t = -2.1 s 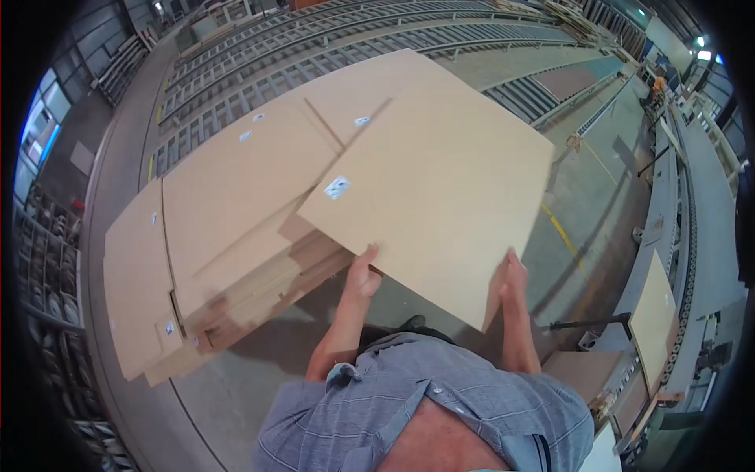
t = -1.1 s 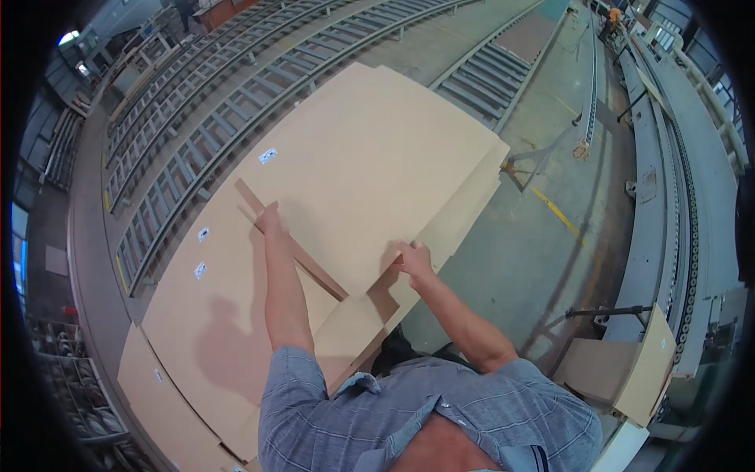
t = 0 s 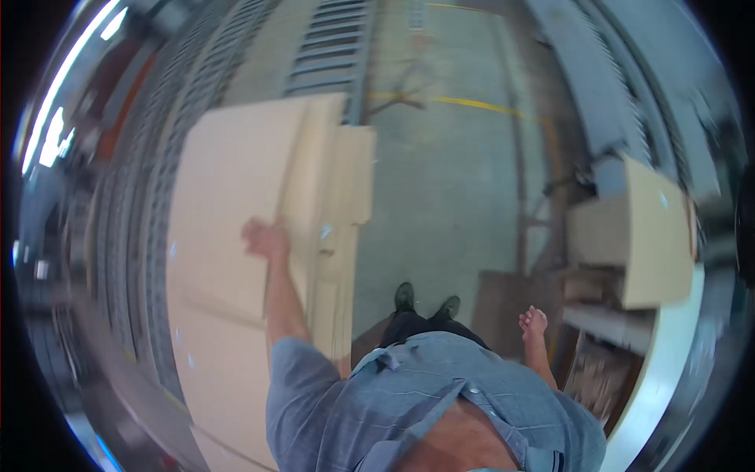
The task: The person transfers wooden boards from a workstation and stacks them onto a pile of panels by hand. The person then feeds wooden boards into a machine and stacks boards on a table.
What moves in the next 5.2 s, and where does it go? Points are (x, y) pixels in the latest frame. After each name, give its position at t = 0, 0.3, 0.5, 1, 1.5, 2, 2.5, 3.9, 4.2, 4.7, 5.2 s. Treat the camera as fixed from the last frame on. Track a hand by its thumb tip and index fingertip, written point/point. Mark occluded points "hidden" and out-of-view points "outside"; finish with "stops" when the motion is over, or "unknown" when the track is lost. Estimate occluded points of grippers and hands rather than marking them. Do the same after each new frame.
large tan wooden board with label: (657, 236) (657, 236) (657, 236) (685, 272) (669, 297) (659, 308) (616, 310) (242, 396) (233, 395) (220, 371) (220, 371)
left hand: (278, 218)/(248, 221) (276, 211)/(250, 218) (352, 217)/(322, 208) (567, 287)/(551, 270) (624, 255)/(611, 254) (610, 283)/(599, 286) (535, 328)/(532, 330) (244, 460)/(247, 457) (230, 447)/(231, 451) (237, 435)/(234, 446) (297, 397)/(277, 400)
right hand: (531, 306)/(531, 310) (591, 363)/(582, 362) (625, 349)/(615, 341) (658, 294)/(654, 287) (630, 330)/(630, 323) (633, 349)/(632, 338) (606, 364)/(606, 351) (273, 434)/(275, 433) (260, 449)/(266, 449) (337, 418)/(340, 413) (473, 373)/(471, 371)

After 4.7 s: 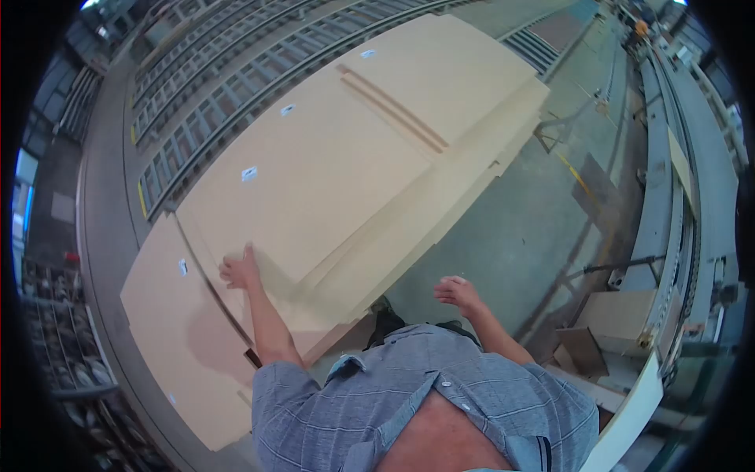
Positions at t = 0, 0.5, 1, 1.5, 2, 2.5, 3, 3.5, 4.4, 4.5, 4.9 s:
large tan wooden board with label: (682, 168) (682, 168) (682, 168) (682, 168) (682, 168) (671, 238) (671, 259) (671, 278) (658, 319) (656, 324) (648, 336)
left hand: (250, 247)/(223, 259) (421, 233)/(399, 220) (554, 232)/(552, 226) (620, 263)/(616, 260) (610, 278)/(605, 274) (605, 277)/(599, 274) (614, 272)/(609, 269) (627, 266)/(622, 265) (669, 286)/(663, 291) (669, 287)/(664, 292) (650, 294)/(645, 298)
right hand: (443, 280)/(441, 280) (541, 319)/(537, 318) (589, 317)/(586, 316) (640, 295)/(630, 295) (680, 252)/(670, 250) (676, 246)/(673, 245) (672, 267)/(670, 266) (667, 290)/(666, 290) (648, 340)/(646, 336) (645, 346)/(643, 342) (639, 355)/(637, 349)

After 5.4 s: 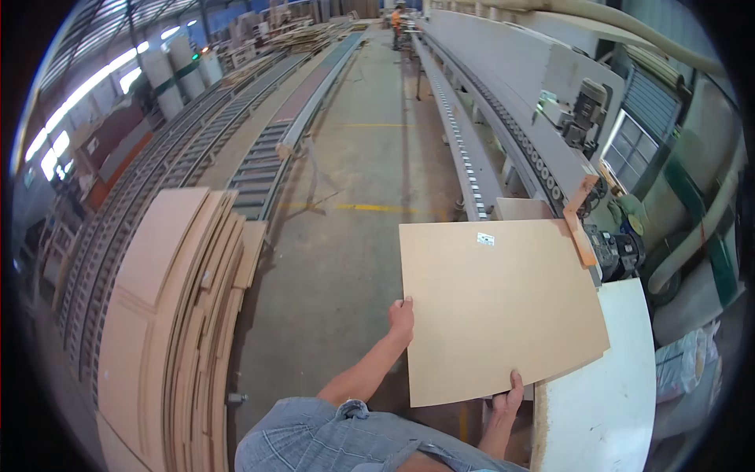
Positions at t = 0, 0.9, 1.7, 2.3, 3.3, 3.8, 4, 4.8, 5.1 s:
large tan wooden board with label: (501, 307) (206, 368) hidden hidden hidden hidden hidden hidden hidden
left hand: (408, 297)/(411, 305) (171, 420)/(182, 425) unknown
right hand: (517, 372)/(514, 362) (266, 420)/(258, 413) (126, 449)/(129, 451) (127, 462)/(131, 460) unknown

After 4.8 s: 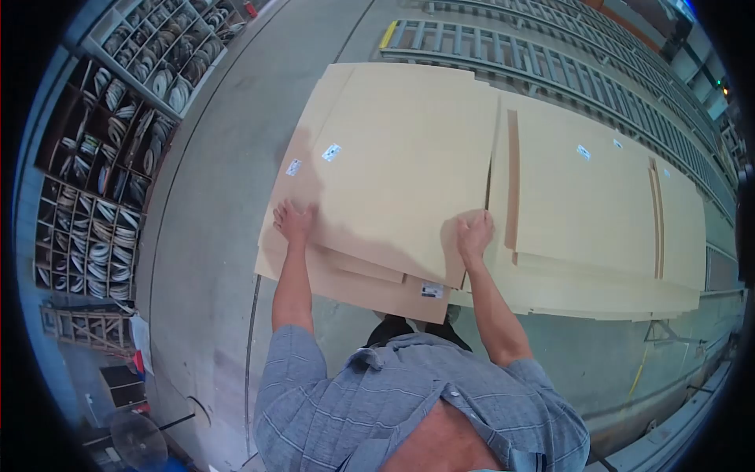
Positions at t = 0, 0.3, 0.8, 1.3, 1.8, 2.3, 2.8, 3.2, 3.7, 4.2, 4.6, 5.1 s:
large tan wooden board with label: (395, 168) (388, 161) (409, 163) (465, 217) (465, 217) hidden hidden hidden hidden hidden hidden hidden
left hand: (312, 208)/(286, 200) (315, 202)/(290, 199) (316, 203)/(292, 199) (475, 260)/(462, 236) (528, 392)/(532, 379) (559, 380)/(560, 376) (541, 464)/(540, 457) (545, 461)/(545, 454) outside/(546, 471) (550, 467)/(549, 462) outside outside/(541, 470)
right hand: (462, 219)/(480, 212) (462, 215)/(482, 206) (464, 219)/(489, 213) (499, 412)/(507, 412) (505, 440)/(507, 439) outside outside stops

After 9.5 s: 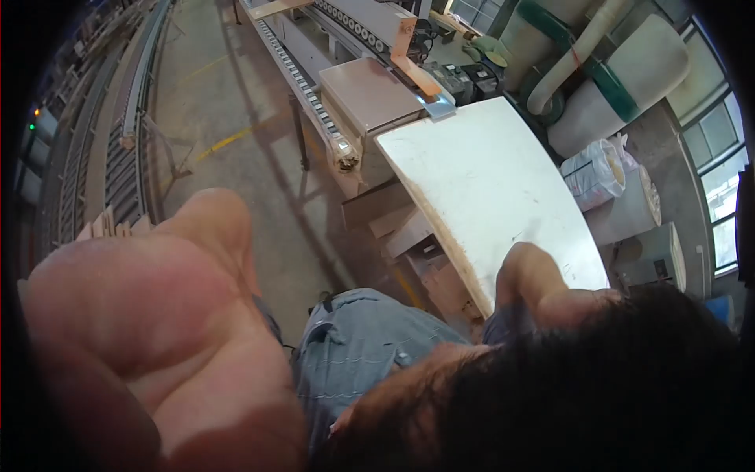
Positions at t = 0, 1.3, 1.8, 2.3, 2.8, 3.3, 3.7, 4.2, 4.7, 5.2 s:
small narrow wooden board: (278, 7) (278, 7) (278, 7) (278, 7) (278, 7) (381, 47) (404, 66) (518, 125) (607, 236) (582, 320)
right hand: (645, 416)/(630, 416) (548, 423)/(593, 428) (530, 451)/(565, 452) (493, 217)/(492, 213) (487, 223)/(486, 220) (492, 215)/(489, 216) (492, 212)/(489, 214) (463, 170)/(470, 174) (539, 265)/(547, 270) (566, 342)/(573, 349)

